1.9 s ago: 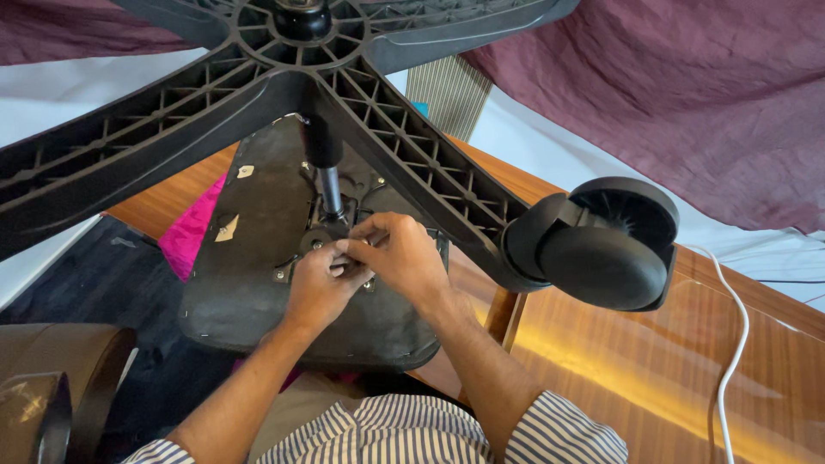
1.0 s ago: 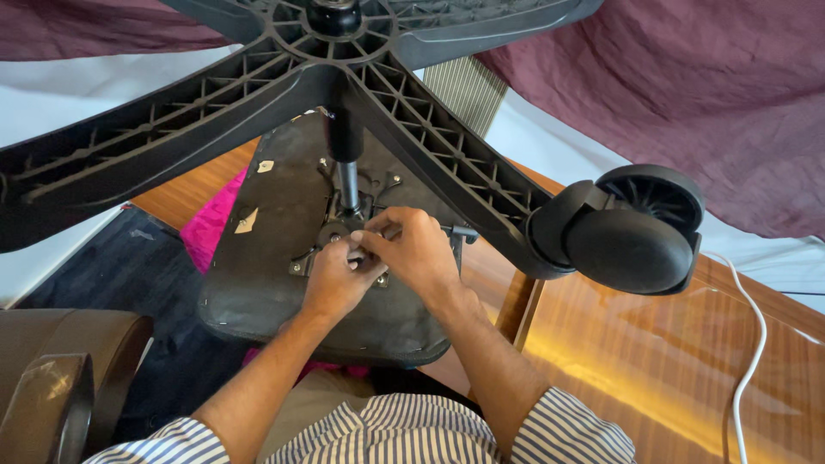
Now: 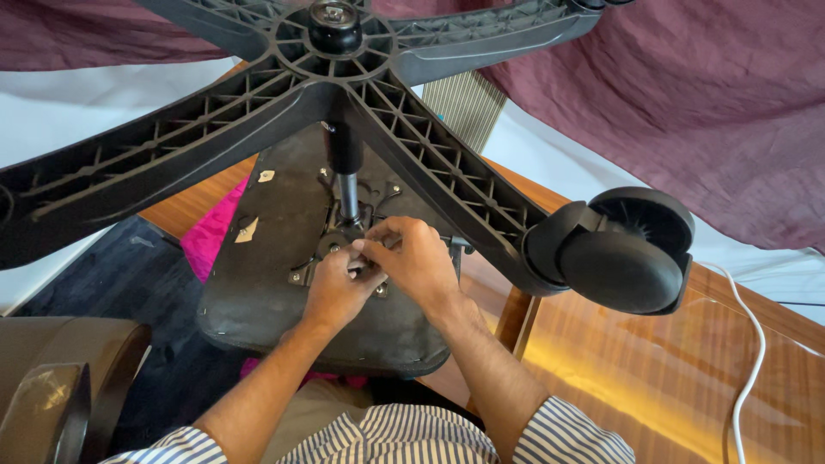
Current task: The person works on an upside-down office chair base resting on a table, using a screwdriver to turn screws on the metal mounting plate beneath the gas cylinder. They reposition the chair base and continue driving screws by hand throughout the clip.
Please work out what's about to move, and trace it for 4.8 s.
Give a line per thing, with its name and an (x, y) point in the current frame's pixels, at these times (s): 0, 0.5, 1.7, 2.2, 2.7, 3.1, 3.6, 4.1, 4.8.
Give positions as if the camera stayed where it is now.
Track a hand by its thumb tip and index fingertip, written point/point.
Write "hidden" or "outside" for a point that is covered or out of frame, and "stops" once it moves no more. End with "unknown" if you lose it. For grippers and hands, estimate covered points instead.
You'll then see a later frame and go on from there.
left hand: (386, 267)/(374, 255) (387, 267)/(374, 258) (384, 273)/(374, 259) (386, 274)/(375, 261) (382, 278)/(374, 271) (390, 286)/(389, 248) (392, 276)/(380, 259) stops
right hand: (360, 246)/(371, 239) (359, 245)/(370, 240) (357, 247)/(368, 242) (358, 248)/(368, 244) (368, 258)/(362, 246) (362, 262)/(360, 248) (368, 255)/(372, 242) (373, 249)/(379, 250) (367, 259)/(369, 242)

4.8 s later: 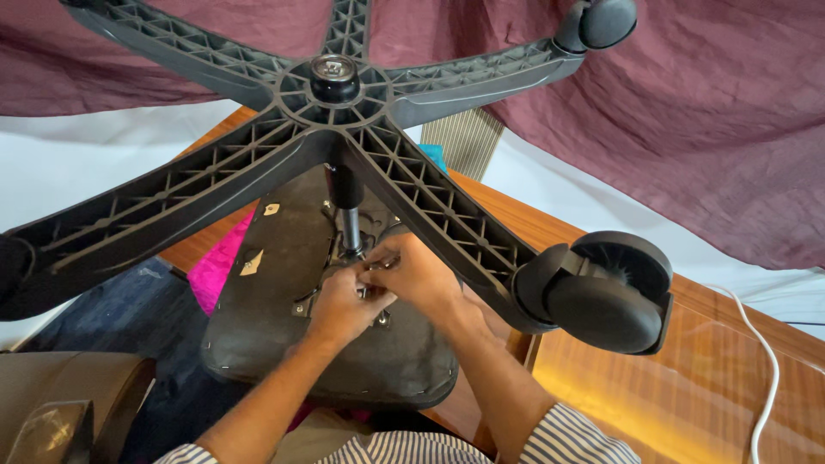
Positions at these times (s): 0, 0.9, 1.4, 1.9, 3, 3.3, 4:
left hand: (392, 294)/(380, 274) (395, 286)/(380, 258) (387, 290)/(375, 264) (388, 282)/(369, 252) (384, 282)/(373, 258) stops

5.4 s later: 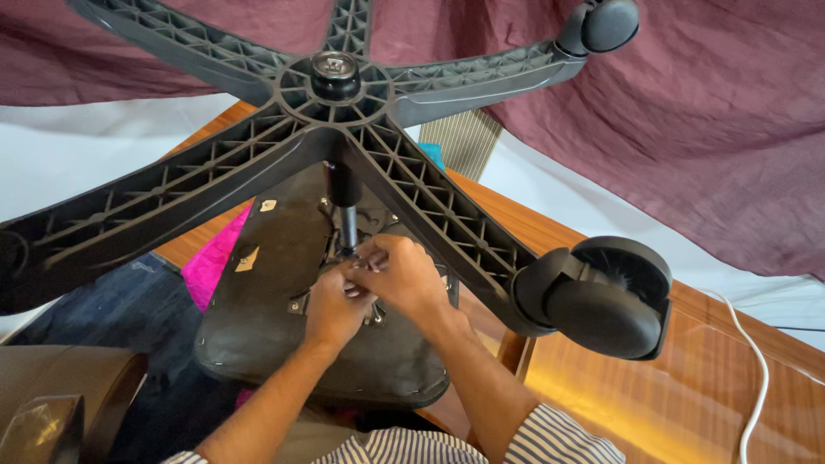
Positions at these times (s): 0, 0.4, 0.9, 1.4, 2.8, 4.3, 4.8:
left hand: (379, 286)/(371, 271) (378, 285)/(365, 263) (379, 288)/(368, 271) (382, 286)/(369, 271) (392, 282)/(387, 261) stops
right hand: (353, 275)/(363, 259) (360, 275)/(356, 260) (361, 275)/(355, 259) (362, 272)/(358, 258) (371, 269)/(368, 255) stops

